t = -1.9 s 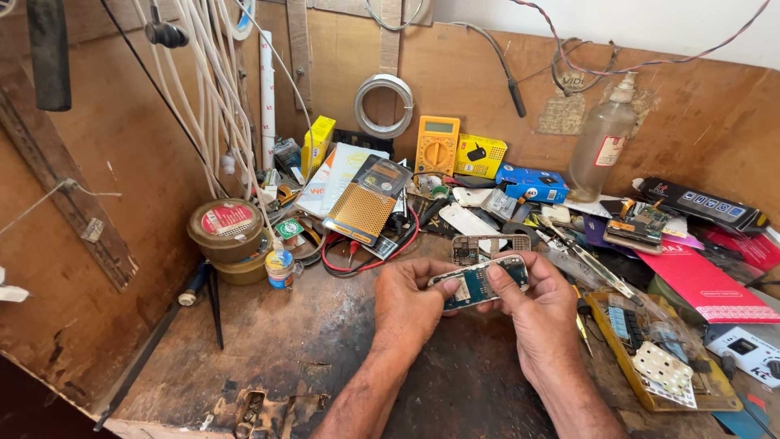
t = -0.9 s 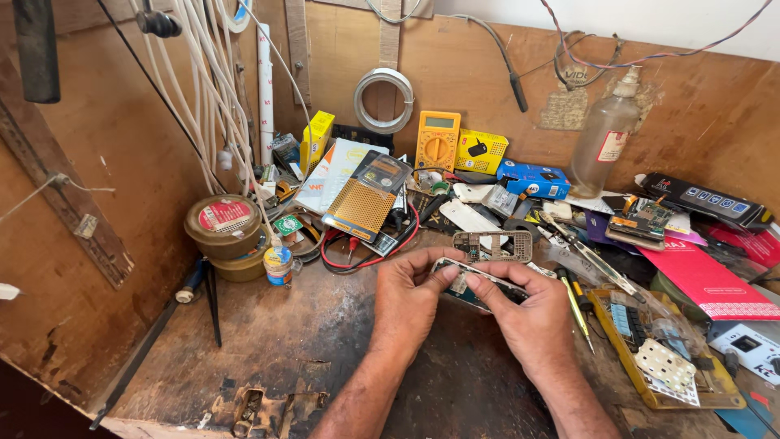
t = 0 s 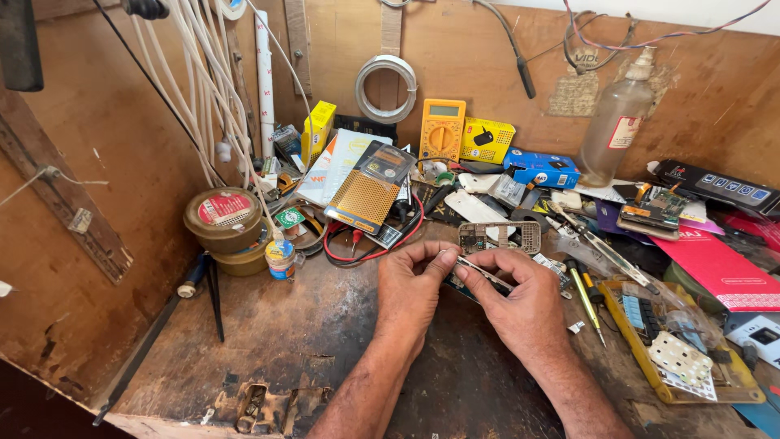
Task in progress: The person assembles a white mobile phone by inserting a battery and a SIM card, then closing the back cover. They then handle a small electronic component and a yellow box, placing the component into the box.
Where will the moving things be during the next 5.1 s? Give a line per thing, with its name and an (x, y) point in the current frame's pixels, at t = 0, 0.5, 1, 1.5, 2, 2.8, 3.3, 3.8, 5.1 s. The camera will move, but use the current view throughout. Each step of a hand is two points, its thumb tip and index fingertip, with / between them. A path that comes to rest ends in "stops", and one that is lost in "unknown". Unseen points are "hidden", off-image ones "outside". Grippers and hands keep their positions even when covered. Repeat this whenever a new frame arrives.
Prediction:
white phone body with green circuit board: (478, 278) (474, 278) (471, 285) (469, 278) (468, 279) (469, 286) (490, 297) (483, 279) (473, 278)
metal tweezers: hidden hidden hidden hidden hidden (517, 263) (514, 248) (515, 250) (487, 256)
left hand: (455, 252)/(457, 249) (453, 252)/(456, 250) (457, 260)/(460, 243) (450, 257)/(453, 240) (451, 257)/(449, 241) (452, 258)/(446, 244) (476, 268)/(477, 250) (463, 256)/(462, 239) (461, 257)/(464, 238)
right hand: (462, 273)/(468, 264) (462, 272)/(469, 264) (488, 256)/(478, 253) (464, 278)/(473, 266) (474, 274)/(481, 265) (516, 271)/(525, 263) (521, 255)/(519, 248) (525, 252)/(512, 246) (485, 256)/(490, 250)

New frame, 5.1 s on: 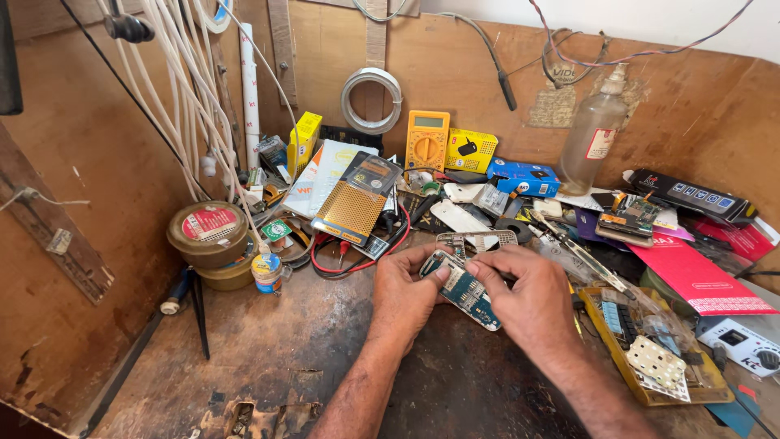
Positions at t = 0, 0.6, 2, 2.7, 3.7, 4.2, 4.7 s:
white phone body with green circuit board: (462, 289) (453, 281) (450, 284) (454, 282) (440, 275) stops
metal tweezers: (475, 267) (462, 264) (483, 275) (485, 277) (504, 282) (496, 284) (494, 284)
left hand: (449, 268)/(453, 249) (444, 267)/(441, 252) (439, 261)/(439, 253) (450, 267)/(443, 252) (445, 270)/(432, 242) stops
right hand: (473, 267)/(478, 261) (467, 275)/(475, 261) (472, 283)/(481, 280) (465, 284)/(471, 275) (481, 266)/(469, 251) (471, 277)/(464, 262) (472, 276)/(466, 269)

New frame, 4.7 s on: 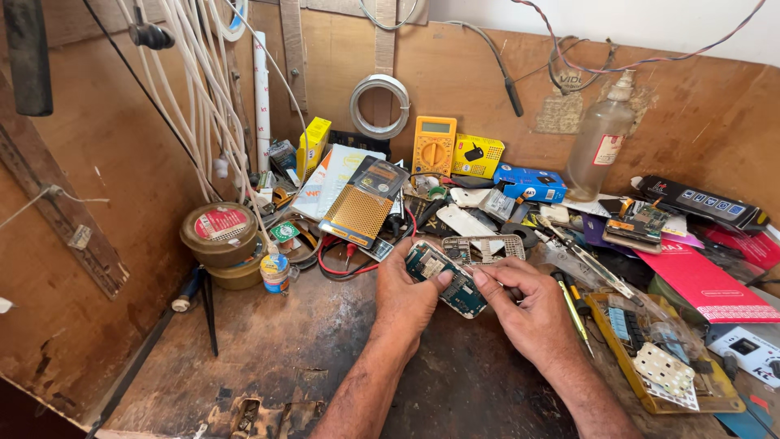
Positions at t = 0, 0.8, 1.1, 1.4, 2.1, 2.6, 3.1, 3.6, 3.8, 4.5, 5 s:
white phone body with green circuit board: (446, 278) (447, 280) (441, 280) (428, 258) (440, 257) stops
beige inner phone frame: (483, 249) (483, 249) (483, 249) (483, 249) (481, 248) (489, 237) (492, 238) (445, 239) (443, 240) (438, 250) (437, 253)
left hand: (450, 273)/(438, 241) (450, 271)/(433, 252) (443, 274)/(422, 256) (423, 251)/(426, 248) (446, 266)/(443, 252) (448, 266)/(443, 249) (429, 244)/(444, 242) (397, 234)/(441, 230) (394, 235)/(438, 230) (396, 232)/(437, 231) (389, 233)/(431, 228)
right hand: (478, 279)/(472, 272) (493, 270)/(495, 262) (494, 276)/(498, 272) (480, 293)/(490, 286) (488, 273)/(492, 230) (504, 243)/(516, 239) (517, 232)/(491, 237) (454, 256)/(457, 226) (448, 259)/(453, 227) (434, 270)/(446, 233) (487, 254)/(483, 240)

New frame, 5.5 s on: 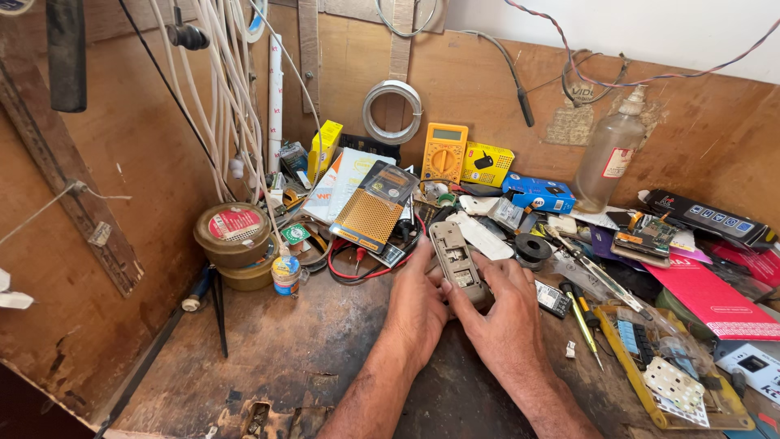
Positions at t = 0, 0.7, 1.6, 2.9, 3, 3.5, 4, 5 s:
white phone body with green circuit board: (453, 266) (453, 266) (473, 314) (474, 260) (474, 261) (476, 266) (476, 270) (468, 265)
beige inner phone frame: (457, 261) (456, 263) (473, 314) (471, 270) (472, 272) (473, 274) (473, 279) (468, 270)
left hand: (421, 241)/(454, 242) (446, 255)/(455, 242) (469, 260)/(468, 255) (466, 266)/(471, 256) (464, 267)/(468, 256) (461, 269)/(470, 257) (473, 274)/(473, 263) (447, 252)/(450, 249)
right hand: (451, 289)/(476, 255) (486, 265)/(484, 250) (481, 267)/(471, 266) (481, 273)/(491, 254) (479, 276)/(489, 260) (478, 276)/(495, 268) (478, 281)/(488, 270) (478, 271)/(487, 259)

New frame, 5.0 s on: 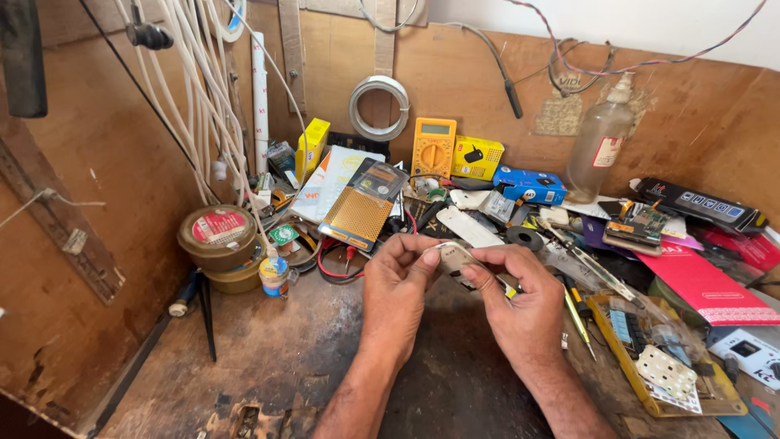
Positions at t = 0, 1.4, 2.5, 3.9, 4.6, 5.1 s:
white phone body with green circuit board: (458, 261) (455, 277) (463, 257) (457, 275) (462, 272) (455, 269)
beige inner phone frame: (458, 266) (455, 284) (460, 264) (455, 282) (459, 279) (454, 276)
left hand: (436, 249)/(440, 245) (445, 272)/(449, 265) (429, 259)/(434, 247) (436, 270)/(437, 259) (429, 268)/(436, 257) (424, 264)/(432, 256)
right hand: (468, 267)/(476, 254) (464, 279)/(469, 272) (477, 263)/(486, 255) (456, 282)/(466, 269) (461, 285)/(475, 262) (470, 278)/(479, 264)

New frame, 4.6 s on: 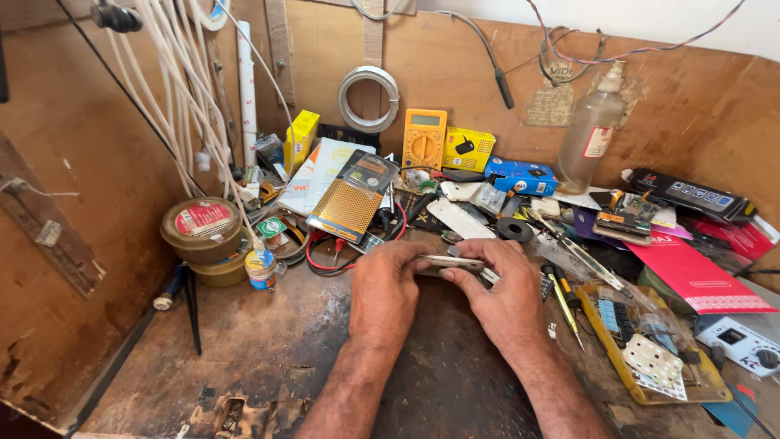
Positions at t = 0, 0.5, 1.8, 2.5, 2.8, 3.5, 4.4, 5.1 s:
white phone body with green circuit board: (448, 261) (442, 258) (447, 265) (422, 265) (421, 265) (421, 264) stops
beige inner phone frame: (446, 268) (441, 266) (449, 264) (422, 262) (421, 264) (422, 265) (411, 263) hidden
white phone back cover: (461, 221) (461, 221) (461, 221) (461, 221) (452, 215) (437, 238) (417, 252) (418, 253)
left hand: (415, 258)/(422, 246) (411, 253)/(419, 246) (444, 272)/(440, 245) (396, 235)/(427, 231) (398, 235)/(426, 231) (399, 241)/(410, 219) (390, 237)/(402, 216) (420, 248)/(416, 226)
right hand: (448, 274)/(462, 251) (457, 267)/(466, 253) (475, 248)/(477, 233) (487, 247)/(494, 239) (466, 246)/(472, 222) (449, 255)/(457, 233) (417, 294)/(431, 244) (421, 292)/(430, 240)

